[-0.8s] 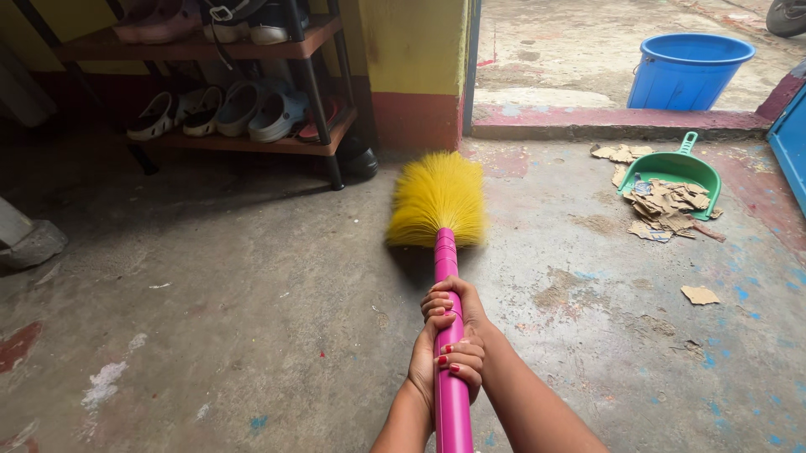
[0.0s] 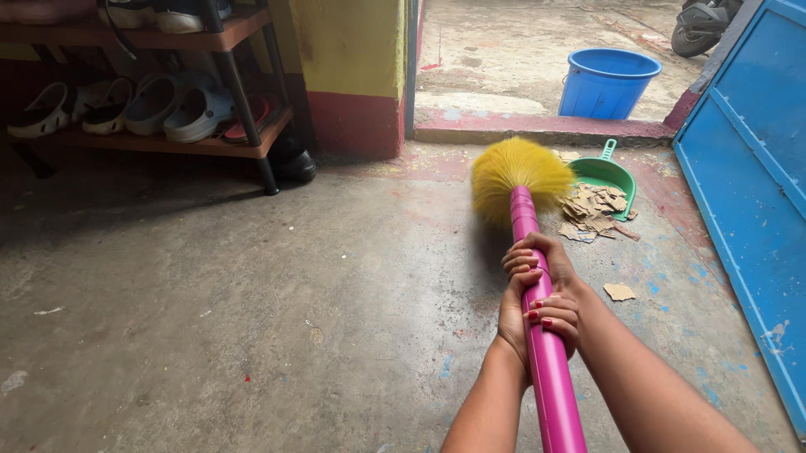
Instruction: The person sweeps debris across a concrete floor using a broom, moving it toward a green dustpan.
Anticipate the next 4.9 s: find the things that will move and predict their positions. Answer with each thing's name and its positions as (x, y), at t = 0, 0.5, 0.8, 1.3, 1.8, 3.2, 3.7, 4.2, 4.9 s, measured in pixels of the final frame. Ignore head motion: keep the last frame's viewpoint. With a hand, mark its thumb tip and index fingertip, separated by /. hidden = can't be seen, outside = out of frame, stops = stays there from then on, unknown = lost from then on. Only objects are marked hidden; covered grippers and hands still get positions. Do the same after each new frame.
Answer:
yellow broom with pink handle: (524, 216) (464, 226) (479, 225) (518, 215) (540, 191) (522, 177) (466, 109) (488, 156) (506, 145)
left hand: (536, 272)/(538, 298) (463, 275)/(472, 304) (479, 279)/(483, 306) (517, 266)/(520, 292) (529, 243)/(533, 266) (510, 228)/(513, 251) (454, 169)/(459, 188) (471, 201)/(472, 221) (484, 195)/(485, 214)
right hand: (520, 240)/(531, 248) (453, 253)/(463, 261) (464, 255)/(475, 266) (502, 247)/(512, 256) (525, 228)/(533, 237) (515, 205)/(517, 215) (458, 152)/(467, 159) (475, 190)/(482, 197) (487, 180)/(495, 188)

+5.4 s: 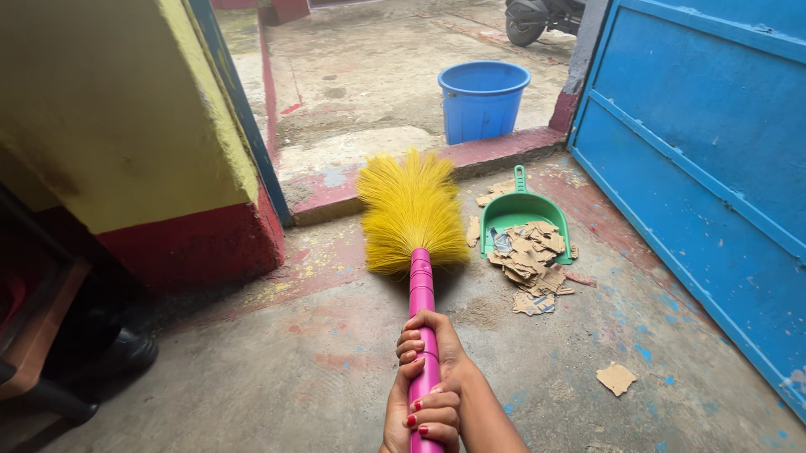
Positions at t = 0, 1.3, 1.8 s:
yellow broom with pink handle: (421, 269) outside hidden
left hand: (417, 361)/(425, 396) outside unknown
right hand: (409, 322)/(419, 331) outside unknown

